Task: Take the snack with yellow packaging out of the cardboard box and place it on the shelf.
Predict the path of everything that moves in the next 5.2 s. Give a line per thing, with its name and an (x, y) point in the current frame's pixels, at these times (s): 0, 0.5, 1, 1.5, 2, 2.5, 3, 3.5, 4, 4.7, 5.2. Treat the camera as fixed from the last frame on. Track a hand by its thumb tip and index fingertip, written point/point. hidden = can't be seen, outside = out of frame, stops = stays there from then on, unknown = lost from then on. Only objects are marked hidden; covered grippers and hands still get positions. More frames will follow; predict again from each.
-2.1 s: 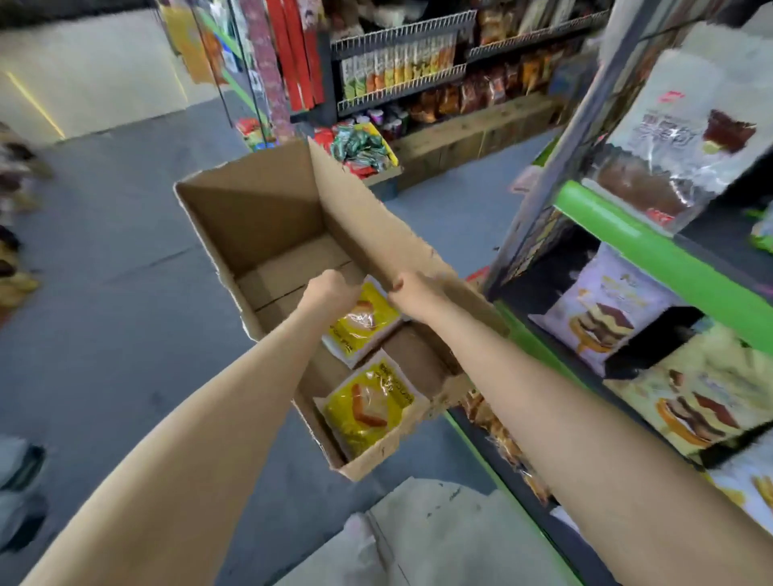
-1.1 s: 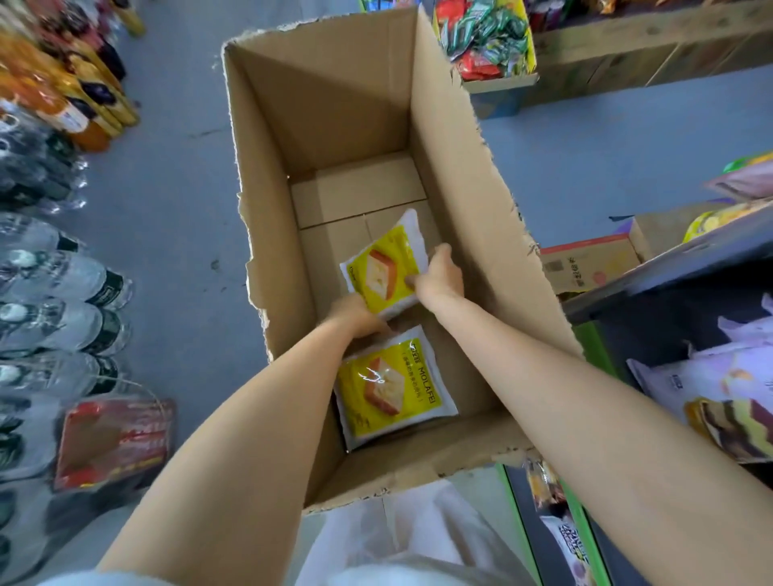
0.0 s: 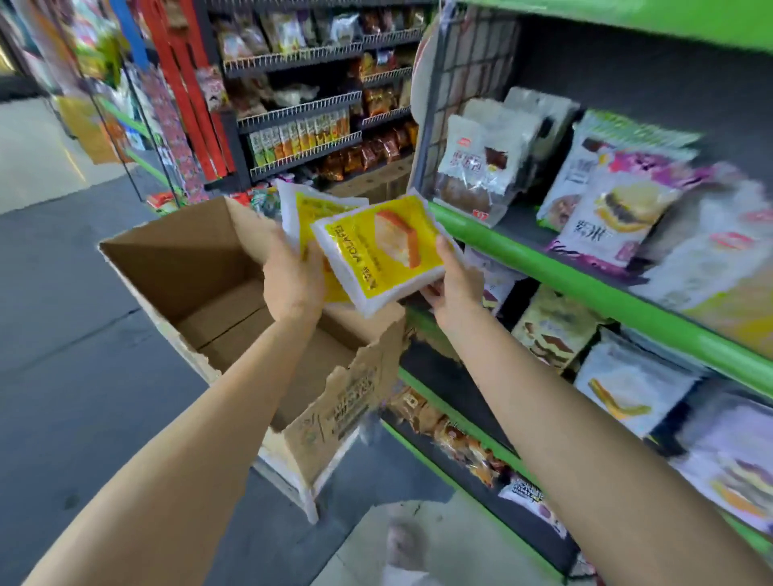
yellow Molafei toast packet: (312, 230) (464, 314) (474, 297) (473, 297) (471, 298) stops
yellow Molafei toast packet: (384, 250) (514, 336) (524, 338) (518, 334) (515, 340) (555, 363) (676, 421) (611, 378) (604, 379) (613, 388) (612, 380)
left hand: (305, 239)/(286, 237) (451, 313)/(439, 305) (464, 293)/(455, 283) (460, 313)/(453, 293) (471, 316)/(449, 293) (561, 364)/(524, 334) (652, 431)/(635, 381) (607, 399)/(583, 372) (598, 399)/(582, 365) (617, 392)/(618, 363) (617, 386)/(603, 379)
right hand: (434, 238)/(436, 257) (552, 317)/(544, 335) (572, 313)/(571, 321) (565, 315)/(569, 316) (563, 319)/(563, 320) (574, 374)/(591, 370) (707, 465)/(730, 451) (653, 425)/(674, 414) (621, 429)/(660, 404) (672, 403)/(703, 374) (646, 402)/(690, 371)

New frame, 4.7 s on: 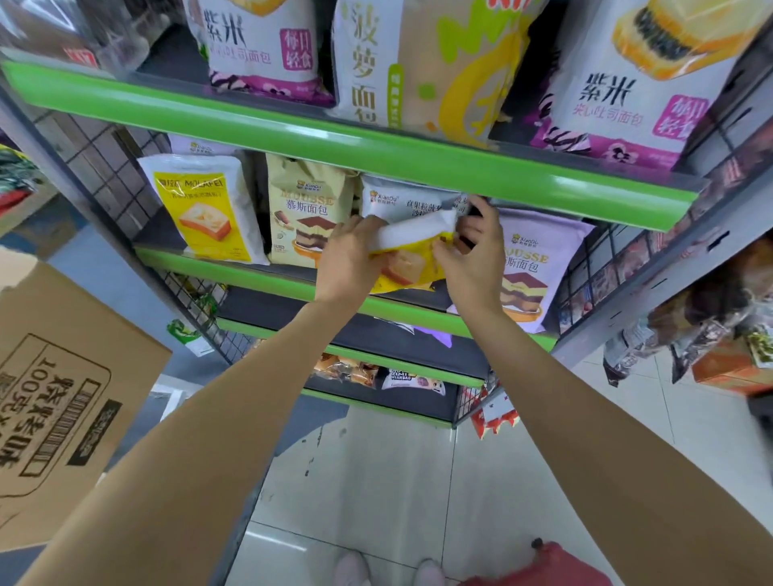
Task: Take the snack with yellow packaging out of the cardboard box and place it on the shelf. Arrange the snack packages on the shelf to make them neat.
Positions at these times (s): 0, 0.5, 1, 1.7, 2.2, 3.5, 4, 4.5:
yellow Molafei toast packet: (408, 251) (409, 243) (407, 243) (396, 251) (397, 262) stops
white and clear dark bread packet: (73, 27) (73, 27) (73, 27) (73, 27) outside (115, 16) outside outside
green-striped white snack packets: (207, 2) (207, 2) (207, 2) (207, 2) (207, 2) (207, 2) (207, 2) outside
left hand: (389, 256)/(383, 222) (390, 249)/(380, 247) (384, 254)/(364, 246) (342, 247)/(339, 232) outside outside outside outside
right hand: (438, 245)/(459, 200) (423, 254)/(450, 201) (435, 274)/(434, 213) (401, 277)/(397, 237) outside outside outside outside

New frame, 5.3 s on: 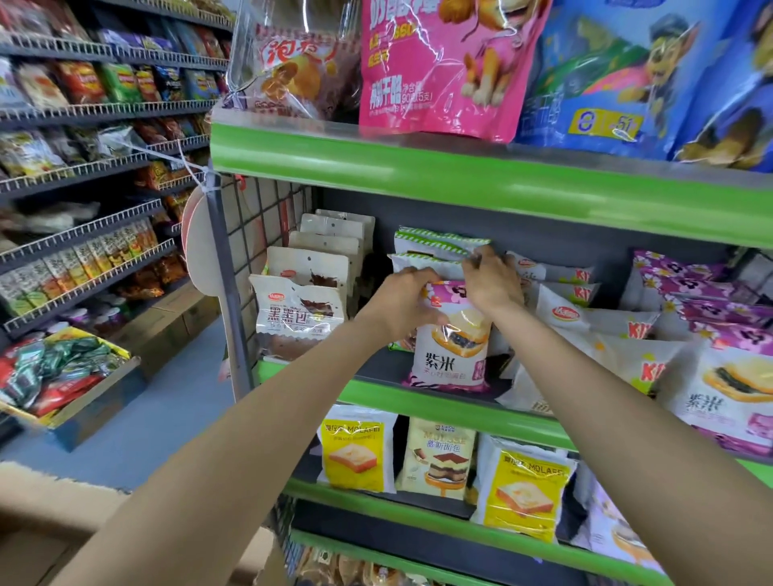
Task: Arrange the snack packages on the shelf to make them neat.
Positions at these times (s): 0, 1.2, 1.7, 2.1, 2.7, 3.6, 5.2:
purple and white rice toast packet: (454, 338) (407, 328) (406, 321) (402, 312) stops
green-striped white snack packets: (432, 256) (422, 246) (424, 246) (412, 255) stops
pineapple bread packets: (598, 356) (598, 356) (598, 356) (568, 355) (567, 357) (544, 358) (529, 363)
left hand: (447, 317)/(438, 280) (404, 350)/(429, 258) (407, 340)/(423, 249) (480, 306)/(483, 251) (587, 362)/(536, 291) (544, 272)/(510, 290) (577, 304)/(546, 282)
right hand: (468, 256)/(475, 255) (430, 263)/(438, 244) (424, 294)/(438, 247) (522, 269)/(521, 255) (595, 292)/(589, 300) (584, 296)/(576, 304) (582, 292)/(564, 300)

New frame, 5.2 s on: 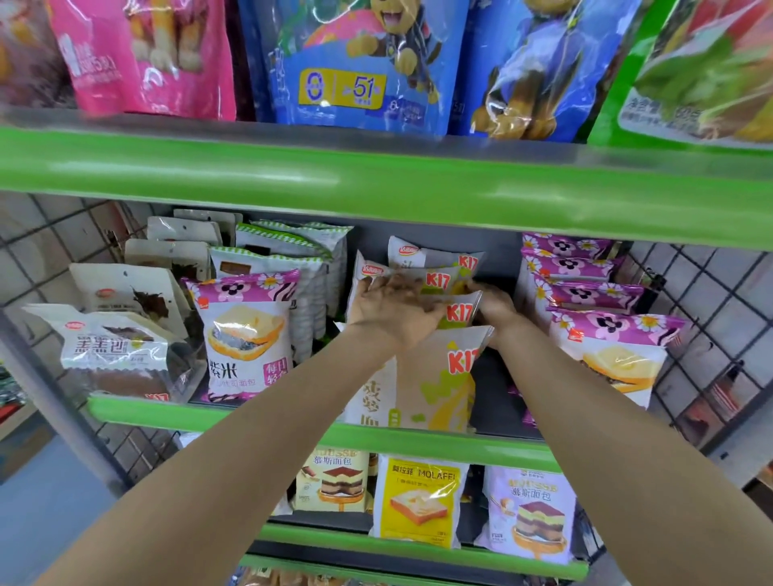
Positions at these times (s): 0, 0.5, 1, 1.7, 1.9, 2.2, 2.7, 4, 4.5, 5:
pineapple bread packets: (417, 362) (417, 364) (411, 361) (415, 353) (418, 357) (424, 361) (419, 361) (409, 348) (396, 335) (396, 335)
row of purple rice toast packets: (601, 338) (601, 338) (601, 338) (601, 338) (601, 338) (601, 338) (601, 338) (570, 344) (574, 352) (558, 345)
left hand: (442, 299)/(420, 274) (436, 309)/(413, 277) (390, 260)/(383, 279) (388, 253)/(379, 256) (387, 265)/(388, 257) (404, 269)/(399, 261) (404, 259)/(401, 275) (504, 343)/(510, 311) (617, 332)/(567, 271) (531, 228)/(520, 227)
right hand: (463, 282)/(450, 290) (454, 285)/(446, 278) (467, 264)/(456, 257) (422, 259)/(438, 235) (410, 284)/(423, 254) (432, 288)/(445, 249) (430, 265)/(435, 250) (596, 330)/(612, 289) (635, 329)/(681, 272) (559, 269)/(568, 251)

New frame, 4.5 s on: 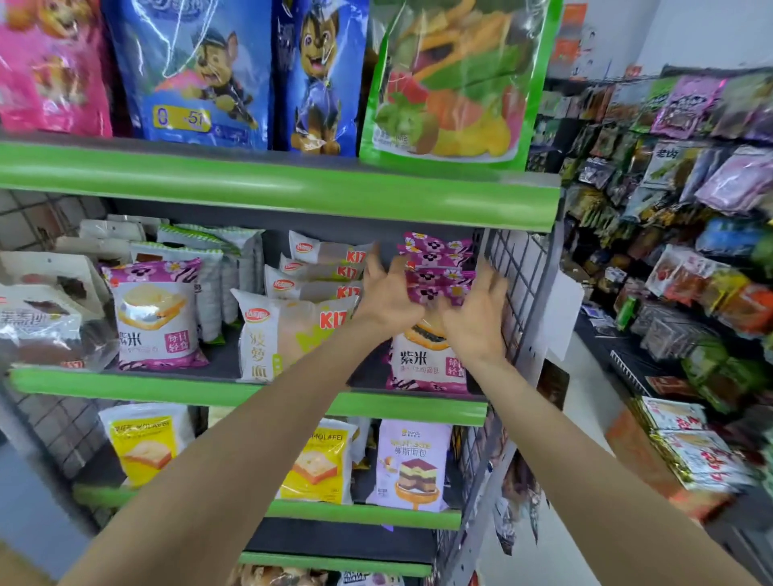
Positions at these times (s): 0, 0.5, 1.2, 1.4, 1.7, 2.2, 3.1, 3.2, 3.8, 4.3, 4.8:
lavender mousse bread packet: (412, 465) (412, 465) (412, 465) (412, 465) (412, 465) (412, 465) (412, 465) (412, 465) (414, 459) (423, 452) (427, 448)
left hand: (432, 299)/(406, 257) (397, 229)/(396, 230) (388, 233)/(388, 232) (393, 224)/(386, 226) (424, 250)/(426, 269) (405, 241)/(405, 252) (391, 402)/(393, 395) (381, 436)/(383, 418) (421, 467)/(399, 425) (429, 475)/(406, 413) (396, 395)/(416, 410)
right hand: (442, 295)/(476, 255) (415, 260)/(431, 248) (427, 262)/(439, 244) (426, 257)/(436, 246) (440, 270)/(450, 266) (441, 255)/(442, 241) (445, 413)/(438, 389) (436, 446)/(432, 421) (403, 471)/(429, 417) (414, 475)/(439, 421) (406, 480)/(423, 413)

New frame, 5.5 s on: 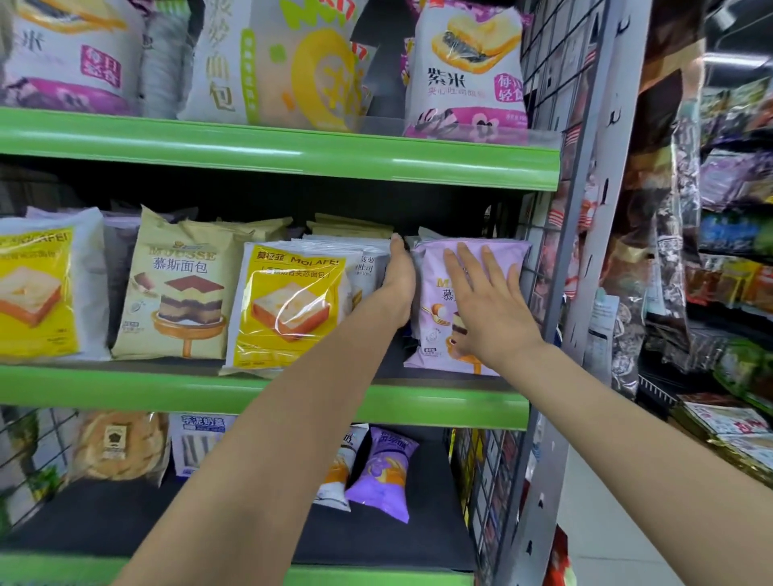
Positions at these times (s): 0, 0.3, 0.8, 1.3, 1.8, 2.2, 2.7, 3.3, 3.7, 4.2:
yellow Molafei toast packet: (291, 307) (291, 307) (296, 310) (332, 302) (331, 304) (345, 299) (328, 299) stops
beige mousse bread packet: (179, 288) (179, 288) (179, 288) (179, 288) (179, 288) (179, 288) (179, 288) (183, 290) (208, 280) (217, 277)
left hand: (405, 235)/(430, 270) (387, 253)/(391, 222) (316, 308)/(267, 316) (348, 337)/(287, 281) (342, 323)/(305, 262) (351, 316)/(309, 255) (340, 314)/(325, 281) (193, 274)/(144, 241) (224, 289)/(185, 276) (228, 306)/(206, 280)
right hand: (452, 338)/(454, 244) (446, 317)/(430, 240) (311, 352)/(353, 284) (349, 345)/(373, 297) (334, 340)/(367, 229) (338, 336)/(362, 239) (317, 343)/(346, 239) (219, 302)/(241, 239) (211, 330)/(250, 238) (212, 317)/(213, 235)

